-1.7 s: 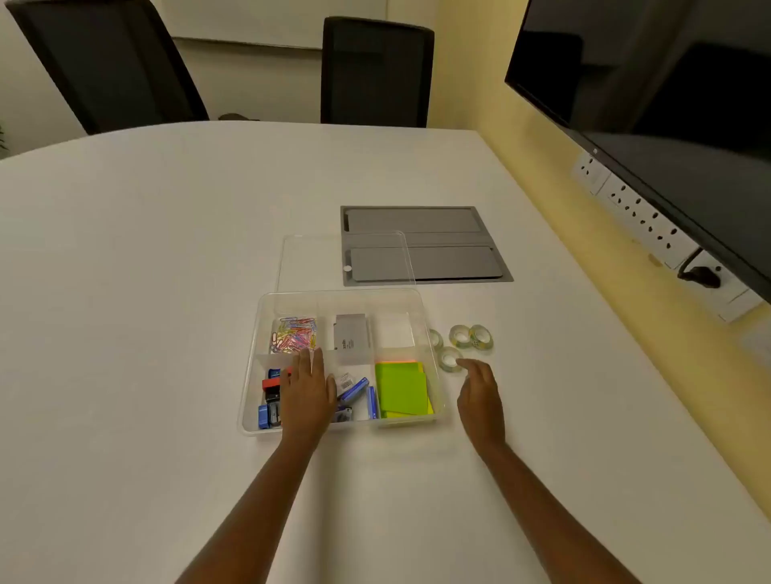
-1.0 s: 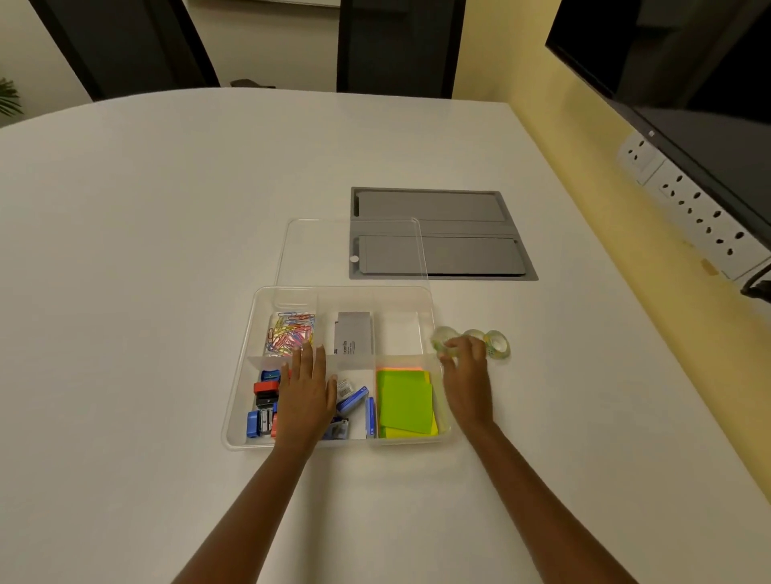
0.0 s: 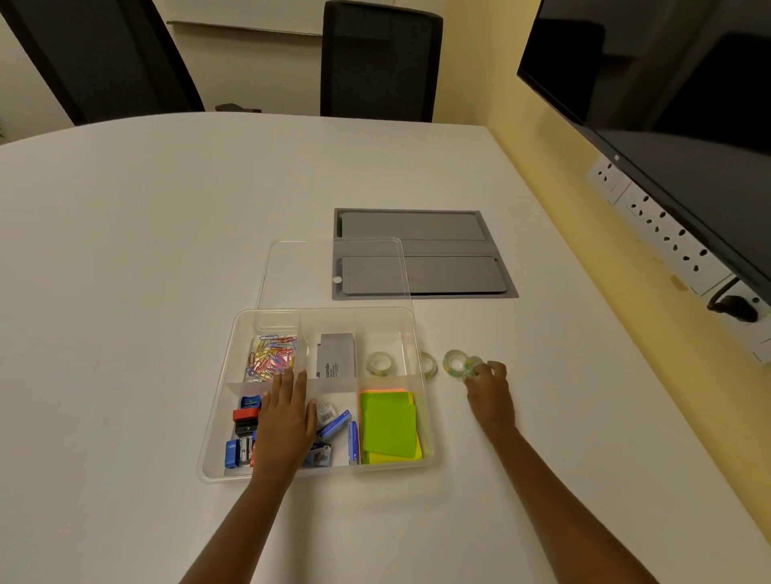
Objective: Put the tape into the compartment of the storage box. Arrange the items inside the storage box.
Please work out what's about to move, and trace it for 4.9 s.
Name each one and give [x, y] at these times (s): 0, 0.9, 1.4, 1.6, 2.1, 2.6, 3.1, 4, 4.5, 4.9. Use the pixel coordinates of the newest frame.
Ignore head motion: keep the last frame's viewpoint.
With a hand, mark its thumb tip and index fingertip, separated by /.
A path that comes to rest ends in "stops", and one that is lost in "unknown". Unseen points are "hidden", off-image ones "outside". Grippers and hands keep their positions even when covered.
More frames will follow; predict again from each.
small clear tape roll: [473, 366] [389, 361] stops
small clear tape roll: [457, 362] [457, 362] [452, 375] [451, 377] [377, 335] [359, 359] stops
small clear tape roll: [426, 365] [426, 365] [426, 365] [426, 365] [425, 357] [424, 348] [423, 339] hidden hidden hidden
clear compartment storage box: [320, 391] [320, 391] [320, 391] [320, 391] [320, 391] [320, 391] [320, 391] [320, 391] [322, 419] [326, 422]
left hand: [313, 399]/[298, 368] [313, 401]/[299, 370] [313, 401]/[299, 370] [313, 400]/[299, 370] [313, 401]/[299, 371] [314, 399]/[300, 369] [315, 400]/[301, 370] [315, 417]/[298, 384] [310, 403]/[290, 371] unknown
right hand: [471, 379]/[475, 370] [433, 340]/[428, 326] [463, 429]/[457, 400] [450, 394]/[451, 382] [389, 345]/[378, 331] [428, 378]/[420, 364] [420, 352]/[426, 346] [425, 409]/[418, 372] [423, 401]/[416, 356] [428, 413]/[421, 363]

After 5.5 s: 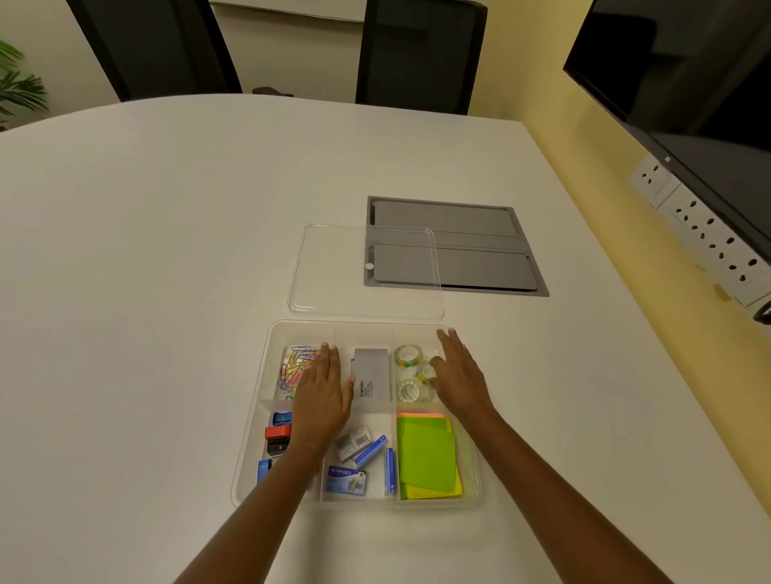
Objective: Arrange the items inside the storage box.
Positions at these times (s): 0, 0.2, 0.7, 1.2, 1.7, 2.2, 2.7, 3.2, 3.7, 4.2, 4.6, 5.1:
small clear tape roll: [426, 373] [425, 364] [425, 356] [426, 357] hidden hidden hidden hidden hidden hidden hidden hidden
small clear tape roll: [410, 356] [410, 356] [410, 356] [410, 356] [409, 352] [416, 350] [421, 348] stops
left hand: [355, 380]/[331, 344] [351, 377]/[334, 346] [352, 379]/[333, 346] [352, 380]/[334, 347] [354, 374]/[335, 347] [353, 375]/[335, 348] [352, 374]/[334, 349] [349, 376]/[334, 350] [349, 380]/[334, 351] [348, 379]/[335, 350] [287, 378]/[274, 349] [274, 387]/[265, 370]
right hand: [431, 369]/[433, 354] [431, 365]/[434, 362] [427, 375]/[421, 374] [430, 386]/[424, 374] [425, 396]/[422, 376] [427, 384]/[416, 366] [434, 395]/[424, 381] [415, 385]/[404, 374] [428, 375]/[419, 366] [434, 367]/[415, 346] [454, 388]/[464, 363] [461, 406]/[466, 388]

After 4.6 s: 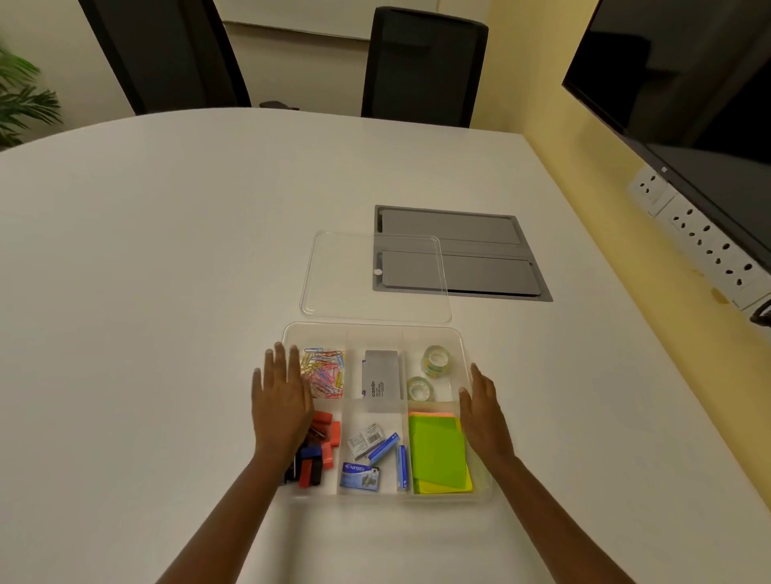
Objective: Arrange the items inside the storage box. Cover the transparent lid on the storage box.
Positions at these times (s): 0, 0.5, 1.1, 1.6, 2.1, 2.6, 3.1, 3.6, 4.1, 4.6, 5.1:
transparent plastic lid: [377, 277] [377, 277] [377, 277] [377, 277] [374, 272] [377, 259] [387, 274] [392, 264] [380, 319] [370, 378] [374, 380]
clear compartment storage box: [376, 409] [373, 410] [374, 391] stops
left hand: [302, 377]/[289, 350] [291, 384]/[280, 370] [284, 355]/[272, 342] [283, 279]/[292, 294] [296, 294]/[298, 287] [278, 273]/[283, 274] [237, 269]/[256, 281] [264, 317]/[270, 303] [255, 349]/[259, 336] [260, 381]/[258, 373] [268, 391]/[266, 377]
right hand: [463, 388]/[472, 364] [470, 405]/[474, 388] [466, 352]/[466, 352] [450, 295]/[448, 308] [452, 299]/[447, 294] [482, 276]/[465, 262] [505, 274]/[511, 294] [532, 268]/[520, 275] [492, 360]/[498, 330] [478, 418]/[492, 425] [479, 428]/[478, 410]

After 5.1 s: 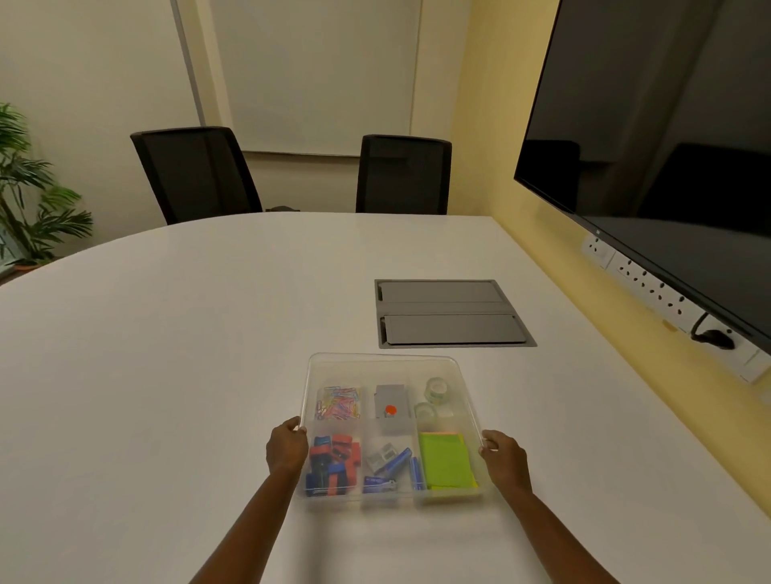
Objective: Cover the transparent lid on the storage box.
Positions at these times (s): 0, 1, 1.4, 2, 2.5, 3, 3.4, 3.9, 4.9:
left hand: [300, 432]/[296, 422] [299, 454]/[294, 456] [371, 460]/[335, 441] [384, 479]/[344, 433] [383, 477]/[343, 435] [337, 448]/[304, 416] [343, 441]/[305, 414] [342, 396]/[318, 373] [345, 386]/[320, 361]
right hand: [487, 453]/[484, 439] [485, 470]/[479, 483] [442, 477]/[462, 445] [429, 466]/[445, 494] [451, 497]/[485, 458] [443, 449]/[467, 419] [442, 440]/[465, 414] [435, 388]/[450, 364] [434, 386]/[449, 361]

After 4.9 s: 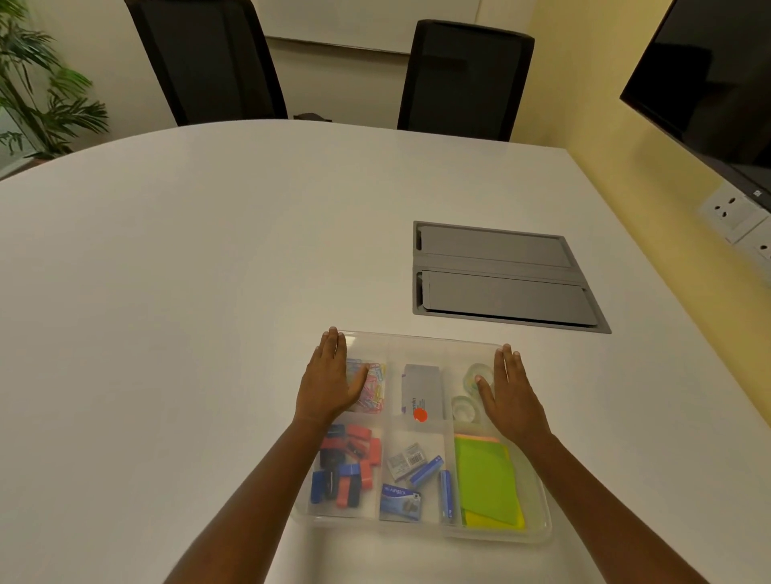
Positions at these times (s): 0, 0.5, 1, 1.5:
small clear tape roll: [464, 409] [464, 409] [464, 409] [465, 379]
small clear tape roll: [478, 378] [478, 378] [478, 378] [481, 351]
transparent plastic lid: [422, 425] [422, 424] [420, 427] [424, 389]
clear compartment storage box: [420, 431] [420, 431] [419, 433] [424, 398]
left hand: [367, 365]/[339, 328] [346, 379]/[327, 345] [324, 407]/[299, 381] [317, 378]/[320, 386]
right hand: [478, 378]/[502, 347] [488, 402]/[508, 370] [513, 450]/[537, 426] [519, 419]/[517, 411]

